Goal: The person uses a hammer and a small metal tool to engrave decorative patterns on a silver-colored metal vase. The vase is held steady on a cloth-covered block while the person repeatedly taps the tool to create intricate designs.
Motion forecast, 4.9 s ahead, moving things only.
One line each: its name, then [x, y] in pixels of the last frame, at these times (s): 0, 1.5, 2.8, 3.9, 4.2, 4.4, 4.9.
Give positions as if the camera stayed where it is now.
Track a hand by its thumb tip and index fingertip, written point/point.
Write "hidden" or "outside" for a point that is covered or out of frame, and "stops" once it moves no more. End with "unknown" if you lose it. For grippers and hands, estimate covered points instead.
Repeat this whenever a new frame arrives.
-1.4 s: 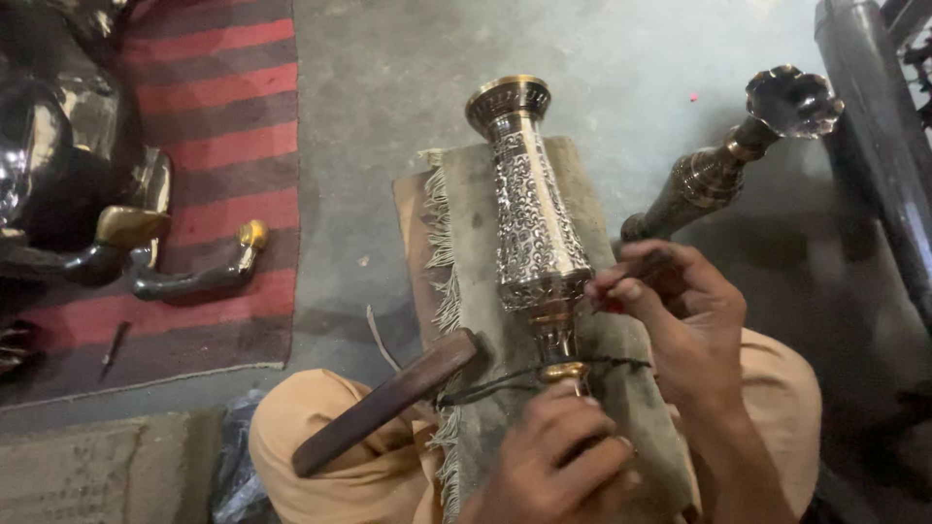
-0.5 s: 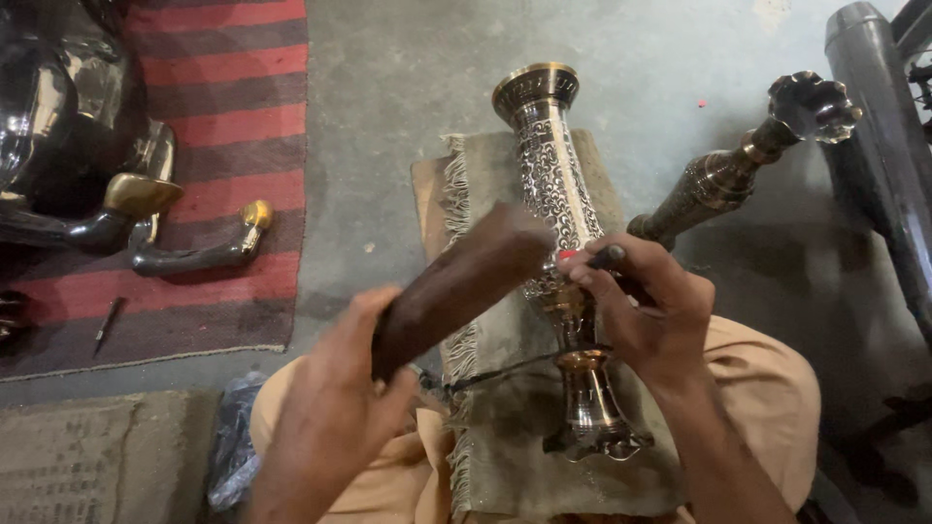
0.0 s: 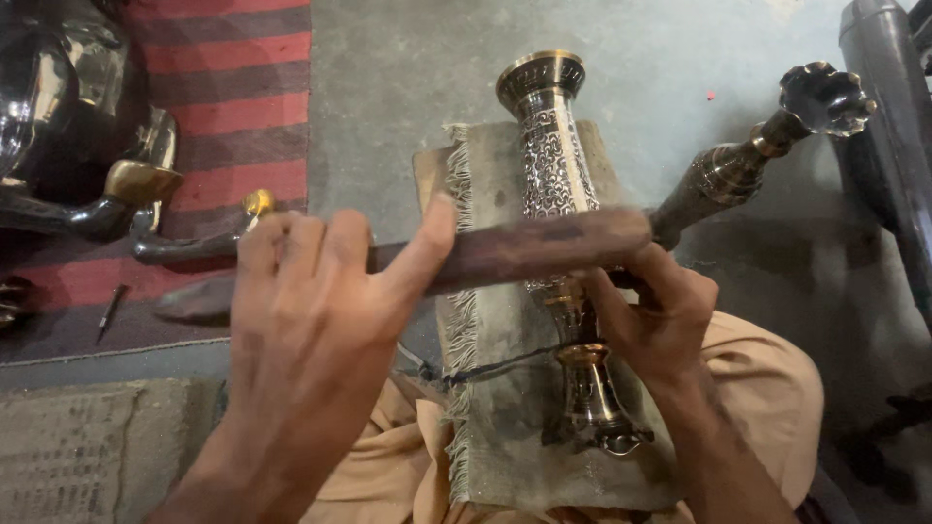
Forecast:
dark wooden mallet stick: [408, 268] [432, 257] [431, 350] [403, 291] [408, 297] [409, 297] [410, 284]
small metal engraving chisel: [619, 277] hidden [548, 229] [539, 233] stops
left hand: [382, 259]/[442, 197] [400, 238]/[426, 183] [444, 401]/[415, 341] [412, 342]/[373, 262] [397, 331]/[389, 253] [395, 331]/[388, 261] [406, 329]/[381, 250]
right hand: [587, 262]/[595, 240] [594, 265]/[599, 250] [566, 256]/[542, 221] [550, 258]/[526, 221] [556, 255]/[532, 232] [552, 253]/[526, 229] [559, 250]/[531, 224]

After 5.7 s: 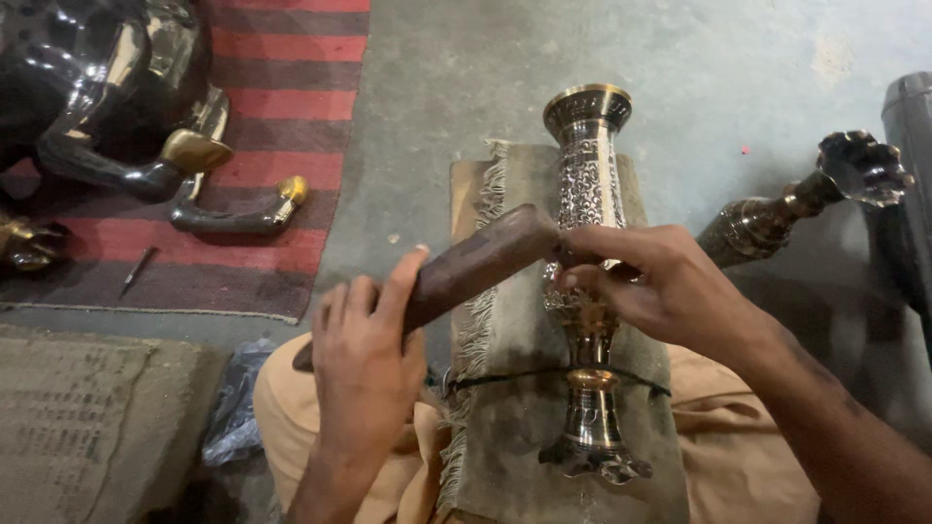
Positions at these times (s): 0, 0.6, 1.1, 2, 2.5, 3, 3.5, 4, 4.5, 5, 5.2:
dark wooden mallet stick: [427, 291] [439, 313] [448, 329] [413, 337] [442, 331] [436, 299] [416, 285] [425, 276] [425, 292] [421, 280] [421, 282]
small metal engraving chisel: [564, 256] [563, 262] [560, 265] [608, 240] [568, 257] [560, 271] [564, 258] [562, 260] [563, 262] [553, 262] [551, 263]
left hand: [412, 330]/[416, 253] [440, 359]/[418, 288] [451, 374]/[433, 295] [420, 376]/[396, 297] [449, 380]/[426, 291] [417, 336]/[409, 247] [420, 340]/[392, 247] [421, 328]/[392, 243] [407, 320]/[417, 249] [414, 322]/[401, 236] [419, 317]/[408, 234]
right hand: [579, 281]/[553, 245] [581, 285]/[557, 250] [577, 285]/[550, 250] [598, 263]/[584, 241] [583, 284]/[562, 247] [581, 286]/[551, 261] [572, 281]/[555, 249] [576, 281]/[558, 252] [572, 282]/[550, 259] stops

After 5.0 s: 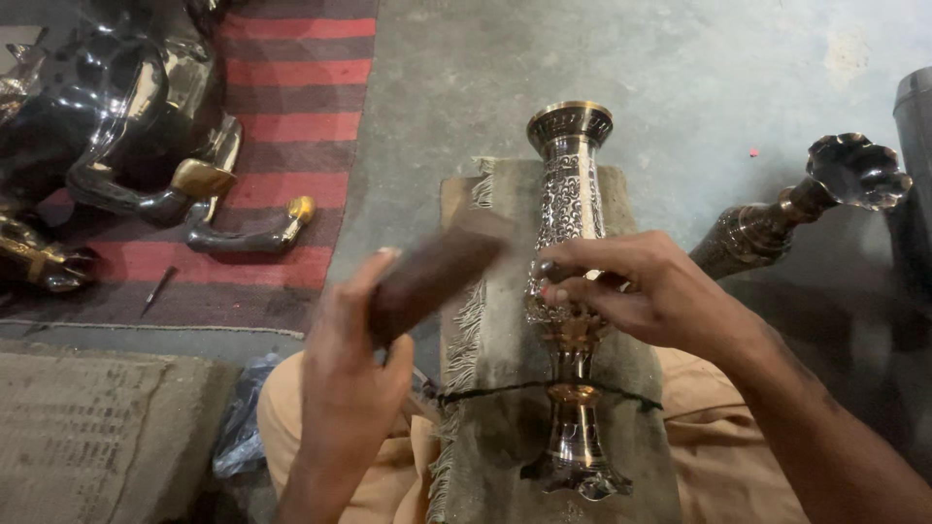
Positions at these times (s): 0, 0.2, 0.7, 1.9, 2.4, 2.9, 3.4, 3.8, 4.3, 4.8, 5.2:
dark wooden mallet stick: [409, 295] [409, 298] [398, 316] [475, 268] [405, 266] [468, 270] [418, 246] [471, 240] [363, 211] [474, 253] [471, 253]
small metal engraving chisel: [546, 274] [543, 275] [634, 291] [627, 325] [624, 327] [630, 336] [624, 328] [620, 308] [609, 286] [612, 311] [615, 329]
left hand: [406, 336]/[386, 254] [410, 332]/[394, 252] [447, 356]/[417, 290] [420, 266]/[487, 201] [428, 269]/[473, 215] [444, 258]/[486, 209] [413, 239]/[471, 201] [417, 251]/[484, 183] [412, 207]/[485, 150] [413, 272]/[475, 201] [451, 243]/[521, 195]
right hand: [568, 294]/[544, 268] [567, 292]/[541, 266] [615, 294]/[623, 276] [597, 306]/[612, 280] [590, 307]/[602, 288] [593, 309]/[599, 301] [594, 314]/[597, 294] [600, 295]/[608, 290] [601, 297]/[603, 289] [596, 311]/[620, 293] [591, 315]/[615, 296]

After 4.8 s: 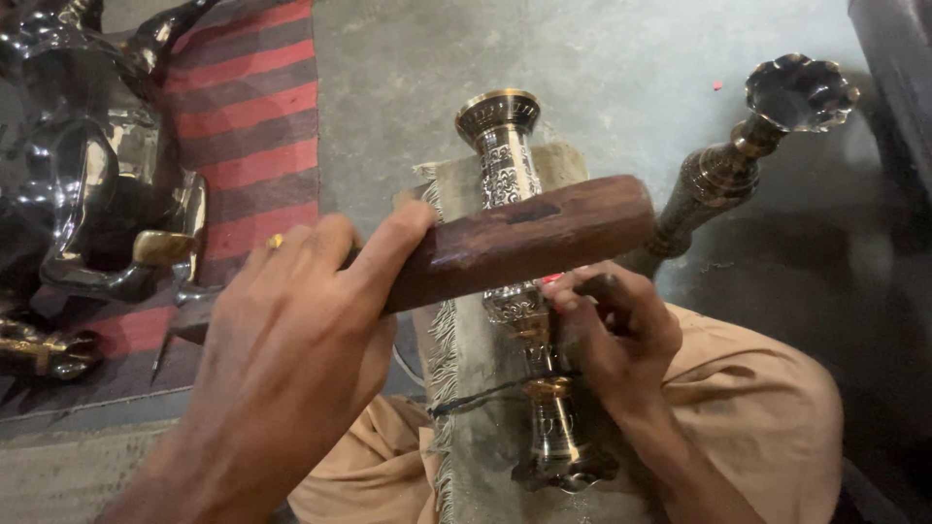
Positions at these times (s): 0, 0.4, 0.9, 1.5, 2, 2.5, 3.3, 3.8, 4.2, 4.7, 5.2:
dark wooden mallet stick: [422, 268] [415, 270] [380, 267] [366, 255] [462, 247] [463, 233] [400, 350] [390, 361] [344, 309] [355, 285] [373, 340]
small metal engraving chisel: [585, 288] [594, 306] [593, 313] [591, 310] [591, 311] [583, 292] [558, 257] [513, 272] [514, 269] [513, 256] [551, 249]
left hand: [368, 299]/[409, 217] [393, 265]/[452, 202] [412, 256]/[464, 202] [402, 243]/[450, 195] [408, 254]/[463, 190] [405, 258]/[462, 168] [396, 403]/[374, 330] [415, 410]/[373, 350] [373, 369]/[310, 290] [366, 350]/[319, 263] [408, 393]/[366, 324]
right hand: [571, 291]/[589, 269] [568, 296]/[586, 273] [562, 295]/[575, 285] [557, 294]/[566, 273] [557, 302]/[560, 284] [559, 290]/[563, 284] [554, 274]/[545, 244] [532, 289]/[500, 268] [526, 286]/[498, 262] [523, 282]/[504, 256] [547, 276]/[533, 261]

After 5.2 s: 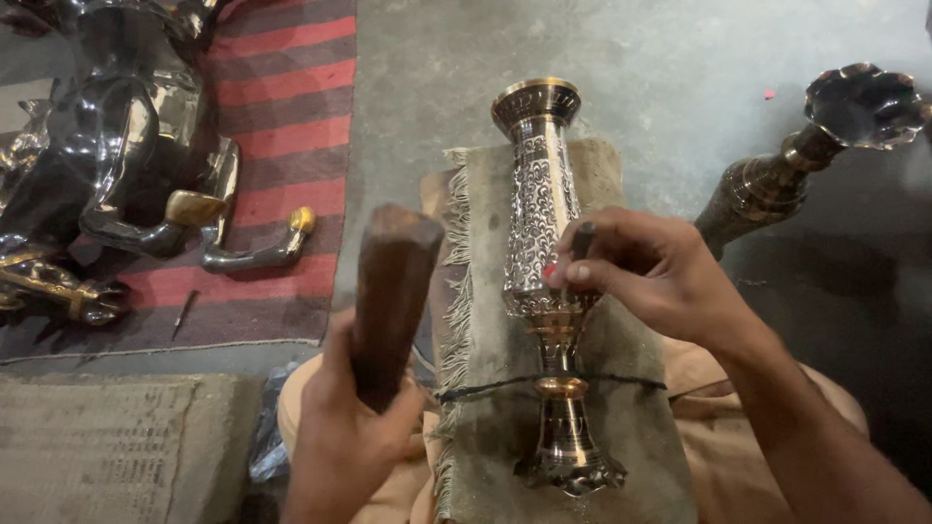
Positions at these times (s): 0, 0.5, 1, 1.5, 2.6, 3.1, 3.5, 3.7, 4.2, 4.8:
dark wooden mallet stick: [387, 320] [417, 311] [388, 309] [395, 293] [380, 286] [390, 284] [404, 294] [415, 285] [379, 290] [414, 269]
small metal engraving chisel: [577, 247] [552, 267] [548, 277] [544, 272] [547, 269] [551, 266] [561, 284] [557, 287] [556, 269] [550, 274]
left hand: [417, 377]/[382, 304] [403, 367]/[394, 275] [367, 343]/[389, 256] [364, 329]/[388, 242] [360, 304]/[387, 233] [363, 333]/[372, 251] [405, 348]/[386, 287] [397, 340]/[397, 249] [355, 323]/[377, 237] [391, 323]/[400, 222]
right hand: [569, 275]/[557, 257] [560, 293]/[541, 266] [554, 300]/[532, 285] [548, 287]/[540, 277] [546, 287]/[533, 277] [556, 289]/[540, 271] [562, 304]/[546, 282] [559, 304]/[546, 288] [554, 291]/[546, 263] [550, 292]/[541, 272]

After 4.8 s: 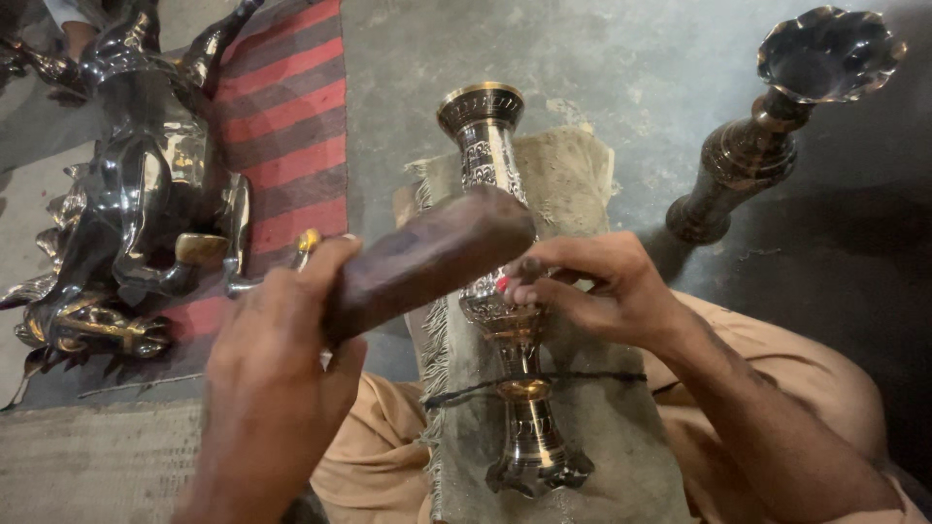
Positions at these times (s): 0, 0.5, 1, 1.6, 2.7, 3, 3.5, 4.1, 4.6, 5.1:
dark wooden mallet stick: [386, 284] [346, 302] [355, 290] [348, 286] [400, 391] [400, 391] [429, 360] [347, 347] [356, 344] [375, 331]
small metal engraving chisel: [524, 272] [531, 278] [531, 279] hidden [595, 251] [567, 254] [567, 287] [623, 297] hidden hidden
engraved silver-colored metal vase: [508, 284] [508, 284] [508, 284] [508, 284] [533, 280] [511, 282] stops
left hand: [363, 339]/[349, 246] [333, 310]/[354, 249] [339, 304]/[352, 232] [331, 292]/[355, 229] [607, 486]/[621, 473] [538, 425]/[522, 406] [441, 405]/[426, 352] [367, 341]/[371, 289] [367, 334]/[378, 280] [385, 328]/[378, 279]
right hand: [527, 289]/[515, 271] [532, 290]/[514, 266] [529, 289]/[512, 276] [529, 291]/[516, 290] [600, 274]/[582, 249] [566, 281]/[556, 244] [553, 295]/[553, 270] [589, 287]/[591, 266] [594, 283]/[603, 279] [589, 276]/[597, 267]

